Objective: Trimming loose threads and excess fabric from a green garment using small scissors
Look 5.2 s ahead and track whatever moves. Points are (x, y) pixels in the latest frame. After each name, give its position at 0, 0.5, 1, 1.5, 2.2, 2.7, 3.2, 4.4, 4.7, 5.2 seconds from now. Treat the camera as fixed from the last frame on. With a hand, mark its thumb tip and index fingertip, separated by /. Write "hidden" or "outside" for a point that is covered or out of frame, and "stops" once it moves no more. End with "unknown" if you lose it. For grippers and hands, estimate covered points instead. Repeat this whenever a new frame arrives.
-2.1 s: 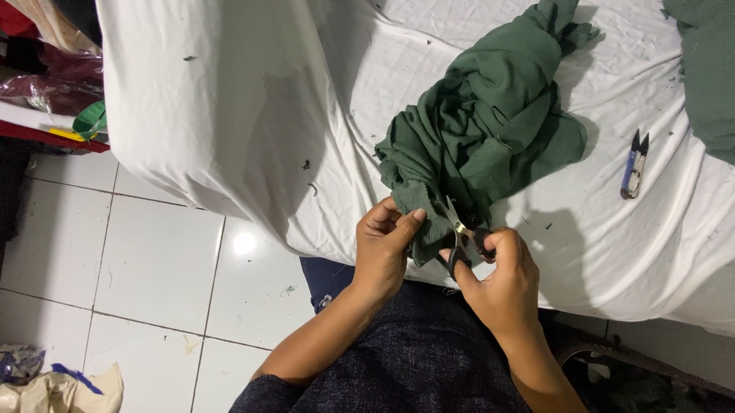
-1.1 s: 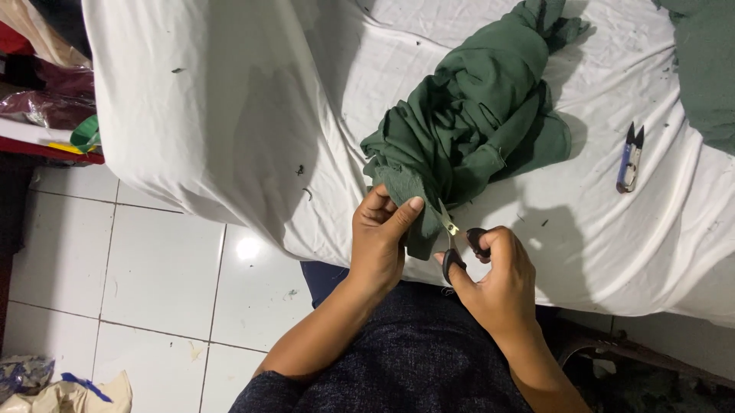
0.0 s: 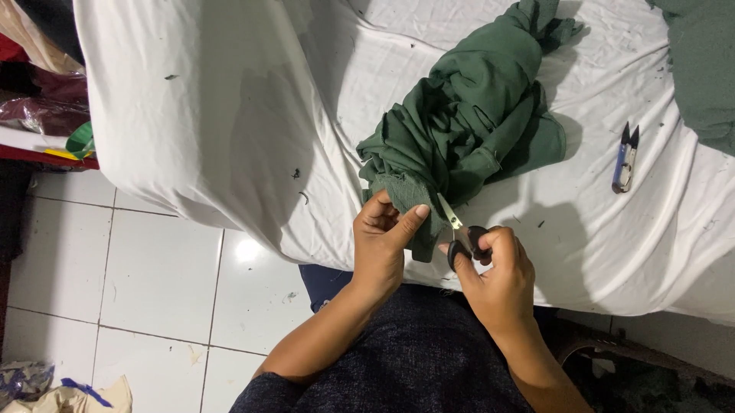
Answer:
black-handled scissors: (458, 228) (450, 230) (462, 229) (466, 231) (473, 227) (453, 240) (453, 237) (530, 215) (457, 225) (445, 235)
left hand: (424, 206)/(413, 198) (422, 215)/(412, 209) (420, 213)/(411, 207) (419, 204)/(410, 199) (400, 192)/(380, 153) (416, 210)/(413, 223) (415, 215)/(415, 193) (430, 208)/(415, 213) (429, 201)/(406, 210) (424, 200)/(404, 210)
right hand: (462, 249)/(483, 250) (442, 245)/(478, 248) (447, 249)/(483, 251) (448, 249)/(487, 249) (459, 257)/(482, 246) (442, 252)/(484, 248) (453, 246)/(484, 246) (499, 200)/(537, 200) (434, 248)/(464, 243) (430, 259)/(460, 255)

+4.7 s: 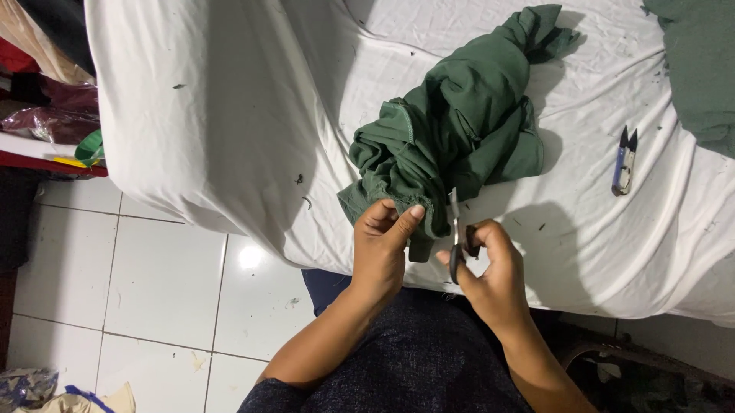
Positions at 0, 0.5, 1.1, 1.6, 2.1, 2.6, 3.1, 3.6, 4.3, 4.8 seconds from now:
black-handled scissors: (457, 229) (445, 239) (453, 234) (448, 235) (457, 235) (450, 237) (452, 236) (476, 235) (496, 222) (457, 251)
left hand: (429, 206)/(406, 215) (424, 205)/(404, 215) (422, 205)/(401, 215) (429, 209)/(404, 224) (424, 211)/(402, 224) (429, 211)/(406, 221) (425, 217)/(404, 224) (434, 219)/(415, 227) (440, 222)/(414, 229) (429, 219)/(408, 225)
right hand: (434, 252)/(464, 247) (430, 263)/(460, 259) (439, 255)/(464, 260) (436, 260)/(467, 252) (442, 260)/(473, 256) (448, 258)/(473, 252) (442, 259)/(473, 253) (453, 242)/(497, 243) (471, 226)/(504, 238) (467, 258)/(484, 266)

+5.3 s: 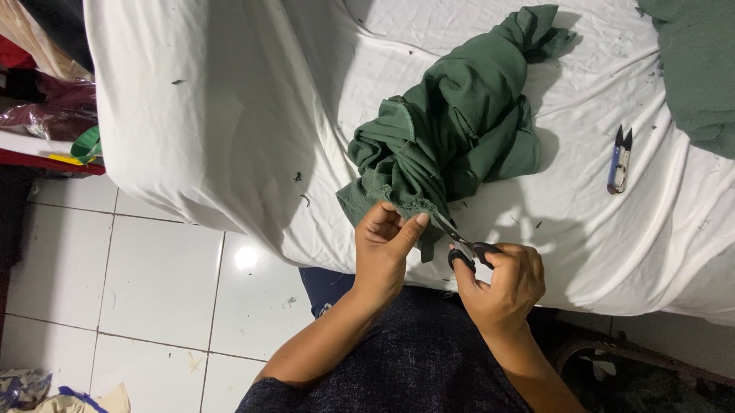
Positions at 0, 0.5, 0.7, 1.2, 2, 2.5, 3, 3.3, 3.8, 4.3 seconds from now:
black-handled scissors: (463, 243) (465, 242) (475, 243) (460, 214) (474, 214) (439, 216) (445, 209) (454, 204) (438, 207) (480, 197)
left hand: (428, 217)/(408, 221) (429, 217)/(406, 221) (429, 217)/(406, 221) (445, 227)/(416, 227) (413, 216)/(414, 220) (416, 217)/(416, 223) (421, 215)/(425, 207) (428, 204)/(423, 179) (433, 210)/(426, 207) (437, 213)/(434, 205)
right hand: (475, 245)/(485, 258) (477, 236)/(488, 259) (472, 241)/(492, 260) (443, 225)/(474, 234) (448, 224)/(483, 231) (434, 216)/(458, 225) (434, 215)/(468, 221) (436, 219)/(468, 221) (445, 208)/(462, 221) (454, 206)/(487, 214)

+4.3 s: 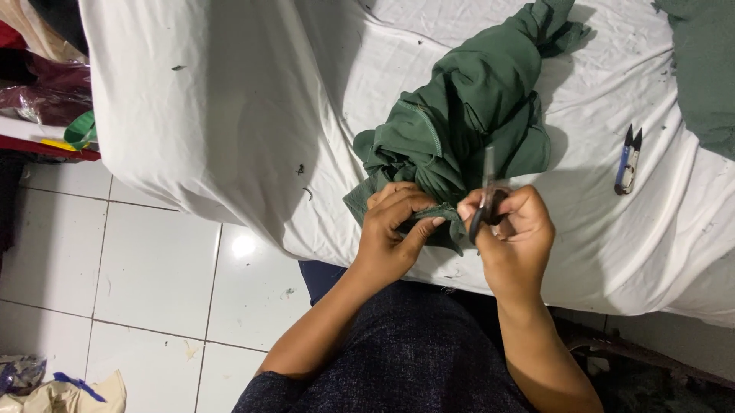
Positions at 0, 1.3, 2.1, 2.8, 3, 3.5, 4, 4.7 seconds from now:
black-handled scissors: (487, 197) (477, 225) (460, 206) (464, 234) (467, 237) (469, 236) (470, 232) (464, 234)
left hand: (443, 213)/(441, 205) (427, 212)/(427, 208) (427, 225)/(414, 191) (426, 215)/(424, 195) (427, 216)/(429, 198) stops
right hand: (459, 206)/(493, 215) (471, 233)/(506, 235) (443, 220)/(480, 218) (474, 246)/(501, 241) (478, 248)/(509, 245) (481, 252)/(509, 247) (478, 248)/(504, 248) (464, 249)/(499, 243)

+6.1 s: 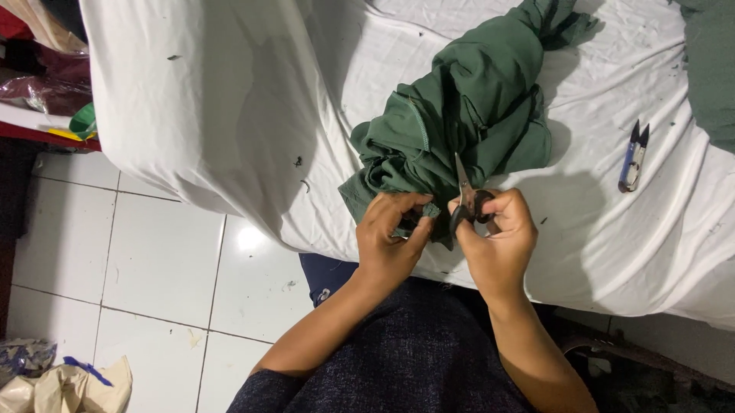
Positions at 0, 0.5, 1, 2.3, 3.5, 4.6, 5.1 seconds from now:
black-handled scissors: (466, 195) (462, 195) (463, 200) (436, 237) (439, 236) (451, 191) (526, 178)
left hand: (426, 212)/(428, 197) (427, 211)/(429, 198) (425, 212)/(427, 199) (406, 206)/(405, 197) (412, 210)/(412, 205) (401, 210)/(404, 208) (398, 221)/(401, 217)
right hand: (449, 207)/(480, 215) (444, 206)/(470, 216) (454, 211)/(473, 219) (437, 254)/(464, 248) (440, 243)/(461, 250) (434, 204)/(474, 190) (493, 186)/(531, 186)

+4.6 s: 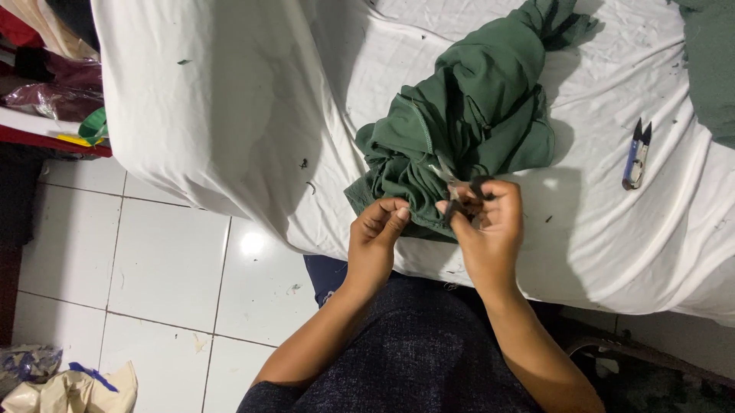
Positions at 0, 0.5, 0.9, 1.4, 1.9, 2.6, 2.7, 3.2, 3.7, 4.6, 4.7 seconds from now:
crumpled green garment: (464, 122) (464, 125) (463, 125) (464, 128) (469, 131) (468, 143) (469, 144) (461, 144) (461, 141) (454, 159) (454, 160)
black-handled scissors: (456, 189) (530, 176) (498, 215) (504, 194) (525, 189) (522, 218) (497, 238) (472, 227) (496, 217) (462, 257) (438, 261)
left hand: (406, 209)/(409, 207) (404, 220)/(406, 216) (418, 231)/(414, 227) (412, 213)/(396, 185) (397, 213)/(400, 221) (429, 255)/(424, 254) (427, 254)/(427, 258) (364, 213)/(385, 205) (361, 217)/(383, 209) (364, 238)/(367, 218) (362, 239)/(368, 221)
right hand: (439, 202)/(479, 188) (498, 184)/(535, 184) (469, 213)/(514, 202) (479, 208)/(516, 197) (498, 198)/(534, 194) (490, 220)/(530, 216) (463, 242)/(506, 226) (449, 239)/(496, 230) (476, 227)/(525, 220) (442, 258)/(485, 255) (423, 261)/(461, 255)

